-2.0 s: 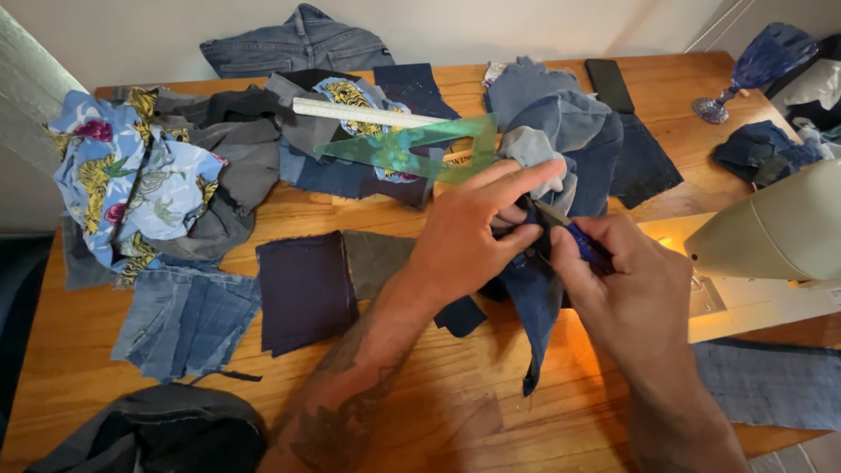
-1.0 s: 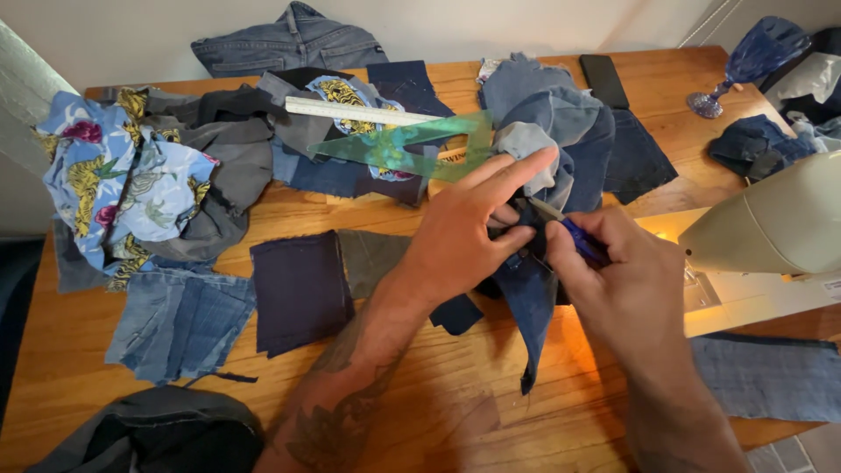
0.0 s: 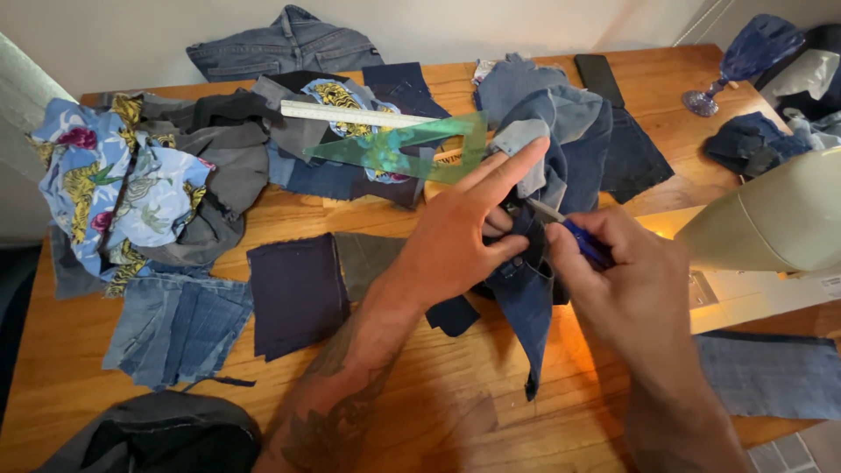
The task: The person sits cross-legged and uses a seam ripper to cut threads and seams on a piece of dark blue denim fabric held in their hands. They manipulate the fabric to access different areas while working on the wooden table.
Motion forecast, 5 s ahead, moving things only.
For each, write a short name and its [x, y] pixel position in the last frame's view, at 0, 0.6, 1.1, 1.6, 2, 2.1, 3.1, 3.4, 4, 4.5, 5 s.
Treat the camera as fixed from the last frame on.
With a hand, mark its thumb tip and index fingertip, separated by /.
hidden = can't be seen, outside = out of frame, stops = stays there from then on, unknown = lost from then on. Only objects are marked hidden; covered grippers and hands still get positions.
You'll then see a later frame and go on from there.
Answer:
patchwork denim garment with tiger-print lining: [541, 217] [548, 198] [544, 198] [535, 205] [530, 207] [529, 206] [549, 193] stops
blue-handled thread snips: [576, 233] [561, 236] [603, 205] [598, 212] [582, 201] [575, 213] [558, 230] [560, 230] [566, 227] [568, 227] [575, 230]
left hand: [526, 242]/[543, 142] [523, 242]/[545, 142] [533, 257]/[556, 146] [526, 209]/[539, 175] [529, 220]/[529, 162] [530, 223]/[531, 161] [528, 222]/[545, 171] [529, 224]/[541, 169] [534, 226]/[547, 170] [532, 235]/[547, 166] [533, 240]/[550, 163]
right hand: [556, 233]/[562, 234] [547, 235]/[555, 245] [529, 211]/[585, 222] [525, 224]/[585, 239] [565, 222]/[583, 228] [556, 235]/[566, 201] [540, 237]/[547, 215] [544, 233]/[541, 222] [547, 229]/[548, 217] [549, 229]/[552, 218] [557, 232]/[558, 220]

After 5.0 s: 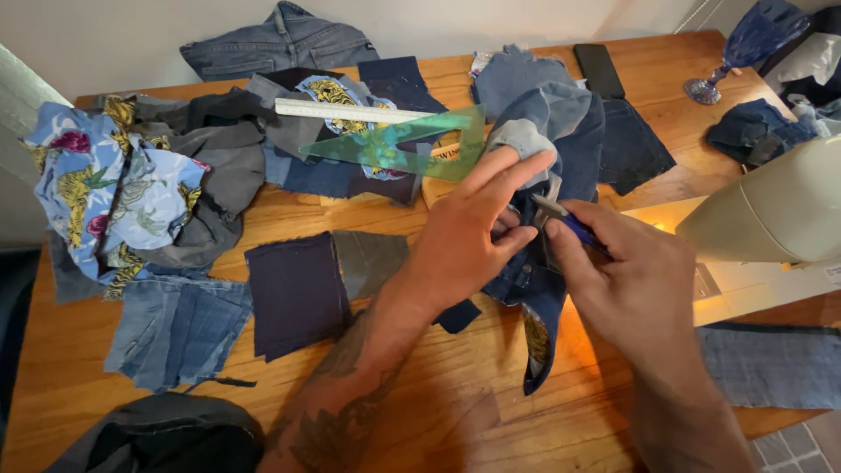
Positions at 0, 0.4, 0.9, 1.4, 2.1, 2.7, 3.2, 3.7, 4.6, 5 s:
patchwork denim garment with tiger-print lining: [549, 187] [552, 186] [541, 193] [566, 224] [585, 234] [584, 232] [565, 226] [560, 243] [537, 244] [540, 245]
blue-handled thread snips: [573, 225] [568, 224] [578, 226] [571, 272] [586, 276] [585, 276] [602, 258] [604, 275] [604, 219] [614, 251]
left hand: [532, 236]/[547, 158] [535, 236]/[553, 160] [532, 237]/[546, 156] [540, 249]/[583, 191] [556, 261]/[607, 213] [557, 265]/[605, 212] [564, 258]/[585, 198] [549, 220]/[551, 194] [476, 283]/[503, 185] [501, 269]/[521, 257]
right hand: [555, 227]/[556, 215] [552, 223]/[553, 212] [574, 231]/[564, 219] [559, 292]/[581, 273] [573, 272]/[587, 294] [569, 273]/[588, 287] [569, 248]/[570, 255] [563, 267]/[568, 263] [579, 214]/[579, 226] [587, 236]/[584, 249]

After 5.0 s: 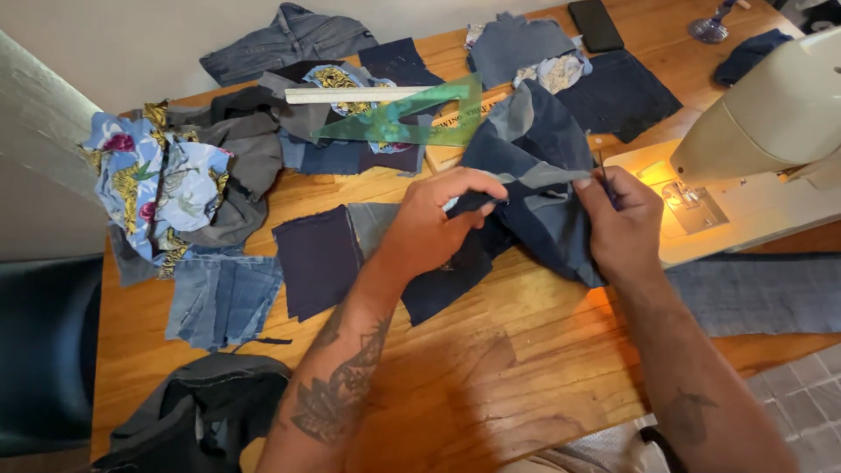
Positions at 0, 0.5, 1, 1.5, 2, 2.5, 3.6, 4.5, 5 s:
blue-handled thread snips: [608, 187] [604, 222] [640, 259] [620, 279] [612, 273] [610, 261] [610, 258] [614, 261] [602, 256]
left hand: [495, 209]/[511, 194] [533, 229]/[527, 215] [562, 245]/[579, 239] [571, 249]/[570, 224] [567, 248]/[568, 223] [566, 257]/[559, 224] [562, 266]/[550, 244] [553, 272]/[546, 249] [552, 280]/[547, 250]
right hand: [581, 176]/[580, 189] [584, 215]/[585, 227] [624, 266]/[626, 256] [605, 289]/[614, 283] [596, 279]/[619, 280] [599, 263]/[598, 301] [593, 268]/[592, 292] [588, 272]/[591, 296] [592, 268]/[597, 306]

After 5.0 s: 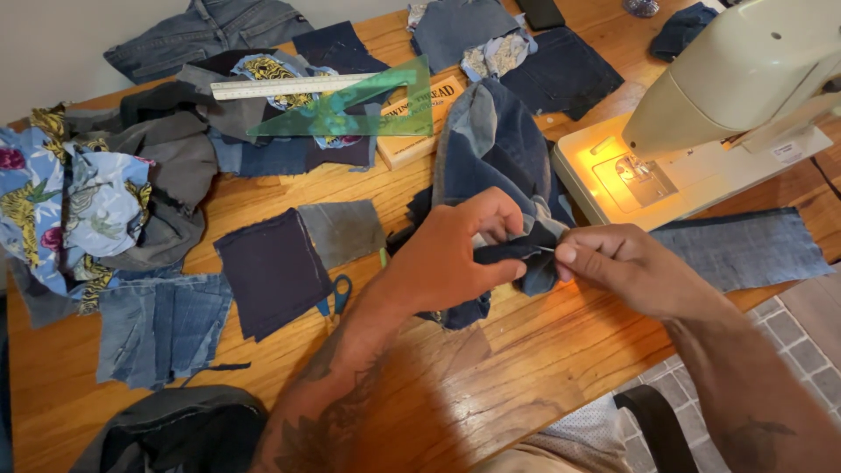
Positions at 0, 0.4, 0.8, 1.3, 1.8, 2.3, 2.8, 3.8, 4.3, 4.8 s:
patchwork denim garment with tiger-print lining: [502, 177] [503, 176] [505, 175] [502, 171] [495, 172] [496, 178] [530, 210] [526, 193] [528, 185] [513, 184]
blue-handled thread snips: [568, 236] [567, 230] [569, 233] [582, 238] [550, 242] [557, 176] [607, 187] [642, 250] [626, 258] [600, 248]
left hand: [522, 267]/[515, 237] [514, 245]/[516, 243] [508, 254]/[514, 247] [510, 241]/[510, 246] [505, 250]/[507, 256] [532, 268]/[533, 243] [545, 249]/[534, 245] [574, 262]/[587, 204] [566, 238]/[574, 194] [565, 239]/[576, 196]
right hand: [559, 250]/[566, 287] [561, 245]/[562, 282] [560, 254]/[570, 288] [582, 257]/[584, 218] [602, 223]/[550, 213] [516, 210]/[544, 212] [566, 194]/[571, 200] [595, 251]/[607, 253] [619, 265]/[631, 248] [587, 259]/[606, 246]

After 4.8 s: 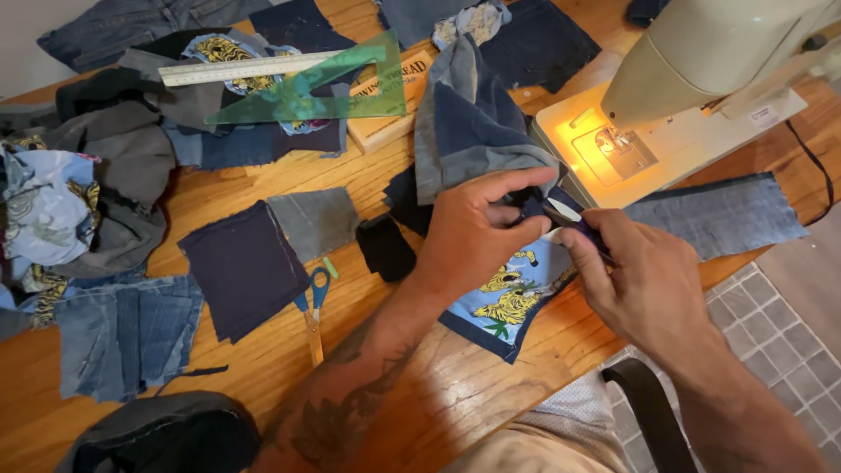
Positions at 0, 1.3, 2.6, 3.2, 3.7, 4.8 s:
blue-handled thread snips: [581, 226] [569, 231] [564, 230] [571, 227] [561, 223] [559, 222]
left hand: [545, 219]/[555, 173] [547, 216]/[555, 168] [542, 212]/[551, 160] [535, 211]/[543, 159] [540, 215]/[546, 157] [537, 214]/[540, 157]
right hand: [569, 238]/[587, 224] [556, 236]/[566, 231] [549, 234]/[563, 229] [559, 235]/[573, 230] [548, 229]/[566, 226] [547, 224]/[568, 228]

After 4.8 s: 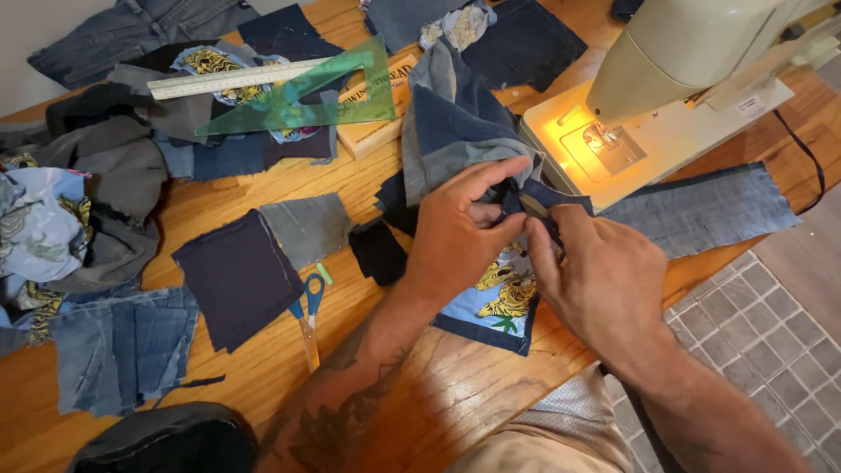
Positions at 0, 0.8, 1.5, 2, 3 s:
right hand: [534, 223]/[555, 227] [535, 223]/[557, 222] [548, 219]/[568, 219] [530, 215]/[564, 224] [521, 209]/[552, 223]

